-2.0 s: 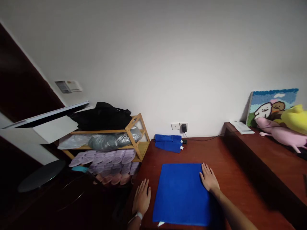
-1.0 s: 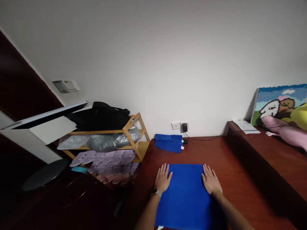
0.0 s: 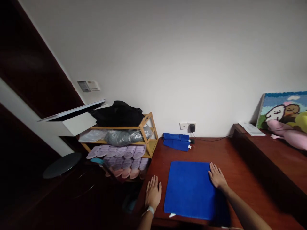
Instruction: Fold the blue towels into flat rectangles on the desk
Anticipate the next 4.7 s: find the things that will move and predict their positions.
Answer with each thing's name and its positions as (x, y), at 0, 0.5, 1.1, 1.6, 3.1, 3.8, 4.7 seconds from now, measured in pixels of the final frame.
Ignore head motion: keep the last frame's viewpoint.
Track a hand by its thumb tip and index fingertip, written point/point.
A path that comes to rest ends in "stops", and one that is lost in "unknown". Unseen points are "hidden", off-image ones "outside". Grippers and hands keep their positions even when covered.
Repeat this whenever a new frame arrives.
left hand: (160, 183)/(158, 176) (159, 183)/(158, 176) (159, 182)/(158, 175) (159, 182)/(158, 175) (203, 183)/(200, 172) (182, 181)/(177, 171) (177, 201)/(172, 188)
right hand: (209, 172)/(211, 165) (212, 186)/(214, 177) (212, 185)/(213, 176) (213, 185)/(214, 176) (213, 185)/(214, 175) (213, 185)/(214, 175) (215, 193)/(216, 182)

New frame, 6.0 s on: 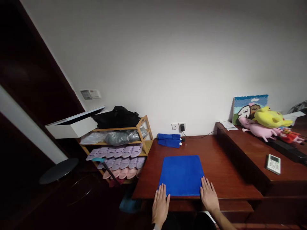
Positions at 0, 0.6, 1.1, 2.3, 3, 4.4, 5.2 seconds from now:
left hand: (169, 195)/(166, 183) (167, 197)/(165, 186) (203, 192)/(202, 181) (180, 185)/(179, 175) (167, 177)/(163, 170) (170, 164)/(168, 159) (151, 173)/(150, 168)

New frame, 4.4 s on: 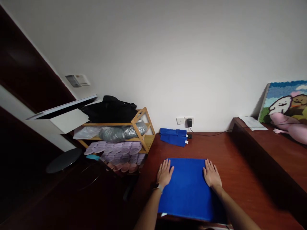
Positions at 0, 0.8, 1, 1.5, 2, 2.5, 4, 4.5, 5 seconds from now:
blue towel: (189, 187) (186, 188) (188, 187) (214, 173) (216, 173) (215, 159) (216, 145) stops
blue towel: (173, 140) (173, 140) (173, 140) (173, 140) (173, 140) (173, 140) (173, 150) (169, 178) (170, 178)
left hand: (174, 168)/(171, 160) (150, 177)/(149, 170) stops
right hand: (204, 168)/(206, 161) (196, 175)/(198, 165) (187, 186)/(190, 175) (213, 173)/(215, 163) (203, 182)/(205, 171) (205, 168)/(207, 159) (172, 180)/(171, 170) (186, 198)/(182, 184) (183, 188)/(184, 179)

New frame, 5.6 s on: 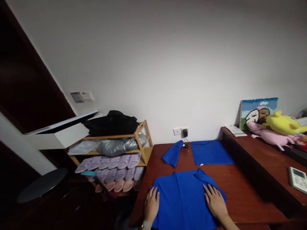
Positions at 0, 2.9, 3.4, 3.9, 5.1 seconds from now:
blue towel: (186, 199) (196, 192) (195, 194) (194, 191) (197, 192)
right hand: (205, 194)/(203, 185) (246, 205)/(243, 195) (248, 202)/(243, 192) (227, 173)/(226, 166) (193, 174)/(193, 167)

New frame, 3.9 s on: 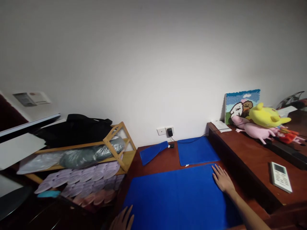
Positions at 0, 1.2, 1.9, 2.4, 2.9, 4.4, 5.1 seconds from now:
blue towel: (177, 198) (181, 201) (182, 195) (179, 200) (174, 199) (144, 218) outside
right hand: (213, 173)/(212, 166) (177, 180)/(177, 171) (215, 168)/(215, 163) (219, 166)/(217, 164) (210, 159)/(209, 161) (132, 182)/(131, 183) (180, 186)/(182, 179)

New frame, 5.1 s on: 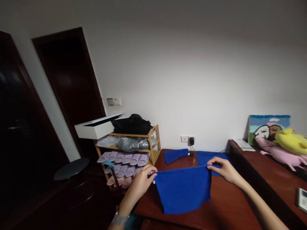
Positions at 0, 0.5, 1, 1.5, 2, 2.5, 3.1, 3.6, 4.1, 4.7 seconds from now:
blue towel: (185, 188) (201, 200) (202, 203) (206, 209) (193, 199) (211, 183) (180, 195) stops
left hand: (156, 172)/(159, 173) (168, 172)/(169, 171) (168, 175)/(170, 174) (166, 184)/(166, 181) (165, 173)/(165, 172) (188, 194)/(191, 193) (156, 202)/(157, 202) (154, 206)/(155, 206) (169, 207)/(172, 201) (168, 211)/(167, 199)
right hand: (208, 166)/(208, 165) (228, 179)/(229, 180) (233, 184)/(237, 187) (241, 190)/(246, 194) (217, 175)/(219, 176) (236, 161)/(236, 159) (177, 182)/(174, 179) (197, 215)/(197, 203) (200, 216)/(200, 204) (200, 218)/(200, 206)

